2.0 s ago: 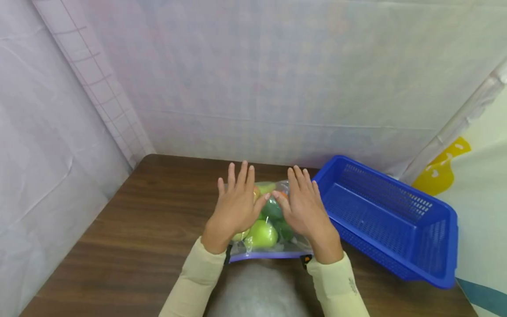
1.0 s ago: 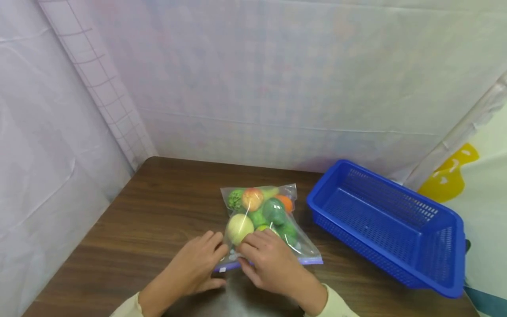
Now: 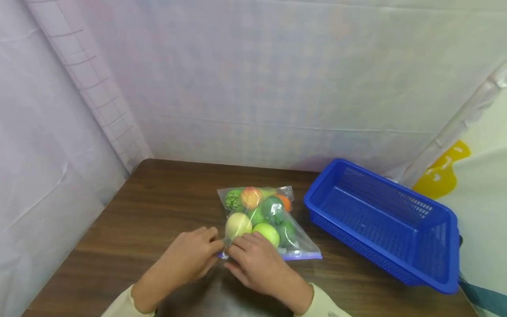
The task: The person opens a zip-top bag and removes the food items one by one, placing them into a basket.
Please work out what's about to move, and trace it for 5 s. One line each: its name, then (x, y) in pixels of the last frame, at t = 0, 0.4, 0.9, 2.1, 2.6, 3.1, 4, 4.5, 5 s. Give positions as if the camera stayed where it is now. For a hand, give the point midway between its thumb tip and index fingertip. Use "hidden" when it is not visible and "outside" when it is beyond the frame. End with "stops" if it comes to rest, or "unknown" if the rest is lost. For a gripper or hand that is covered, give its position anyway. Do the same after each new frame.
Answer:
clear zip-top bag with purple seal: (262, 224) (266, 215) (268, 202) (259, 200) (258, 201) (257, 200) (254, 199) (251, 198) (248, 194)
light green pear: (265, 236) (274, 227) (278, 214) hidden hidden (258, 211) (257, 204) (255, 200) (250, 195)
dark green avocado: (272, 209) (275, 202) (274, 197) (273, 192) (272, 190) (271, 188) (266, 186) (262, 184) (258, 180)
glossy green chayote: (285, 232) (290, 226) (291, 217) hidden hidden hidden hidden (276, 210) (273, 205)
left hand: (219, 252) (223, 230) (228, 218) (225, 210) (224, 205) (220, 200) (209, 193) (203, 190) (195, 187)
right hand: (225, 258) (230, 233) (231, 214) (241, 209) (249, 206) (256, 202) (275, 194) (287, 189) (300, 185)

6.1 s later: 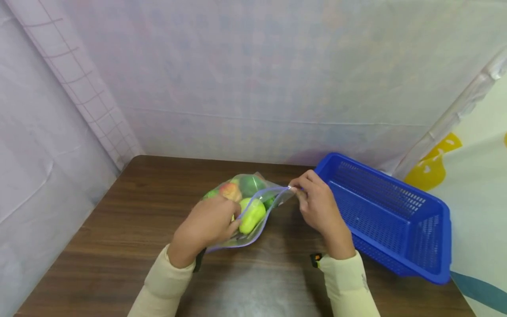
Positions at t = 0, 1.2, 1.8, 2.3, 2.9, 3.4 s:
light green pear: (252, 216) (248, 223) (249, 225) (248, 222) (259, 228) (288, 193)
left hand: (234, 221) (240, 202) (243, 204) (240, 202) stops
right hand: (288, 187) (242, 225) (241, 224) (243, 224) (249, 231) (280, 194)

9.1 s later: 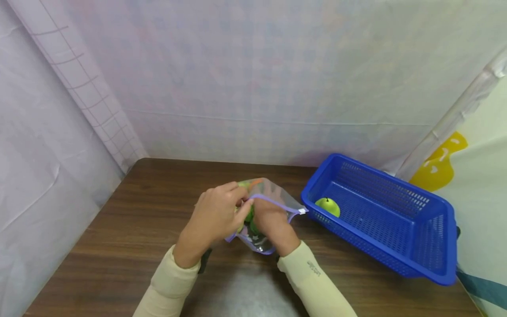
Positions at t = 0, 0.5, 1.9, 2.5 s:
dark green avocado: hidden hidden (247, 224) (262, 214)
right hand: (254, 208) (255, 211) (242, 225) (257, 219)

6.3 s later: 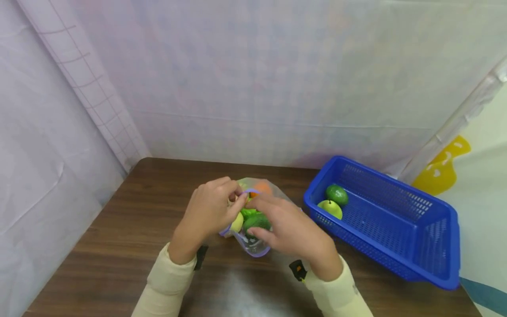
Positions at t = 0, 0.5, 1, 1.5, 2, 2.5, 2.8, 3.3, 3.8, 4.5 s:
glossy green chayote: (256, 225) (251, 224) (249, 226) (250, 229) (250, 228) (250, 227) (250, 225) (255, 230) (275, 207) (303, 157)
right hand: (243, 218) (235, 216) (243, 221) (248, 224) (253, 223) (249, 224) (249, 225) (252, 229) (273, 210) (298, 161)

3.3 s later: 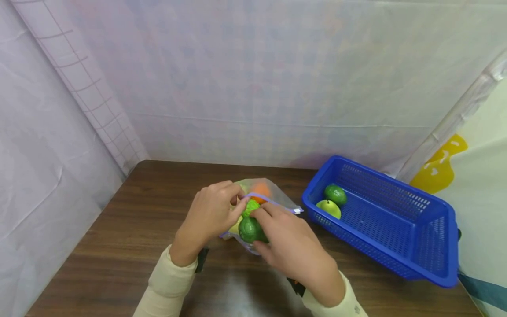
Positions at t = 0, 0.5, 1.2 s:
glossy green chayote: (253, 230) (273, 206) (301, 157)
right hand: (251, 229) (271, 209) (296, 160)

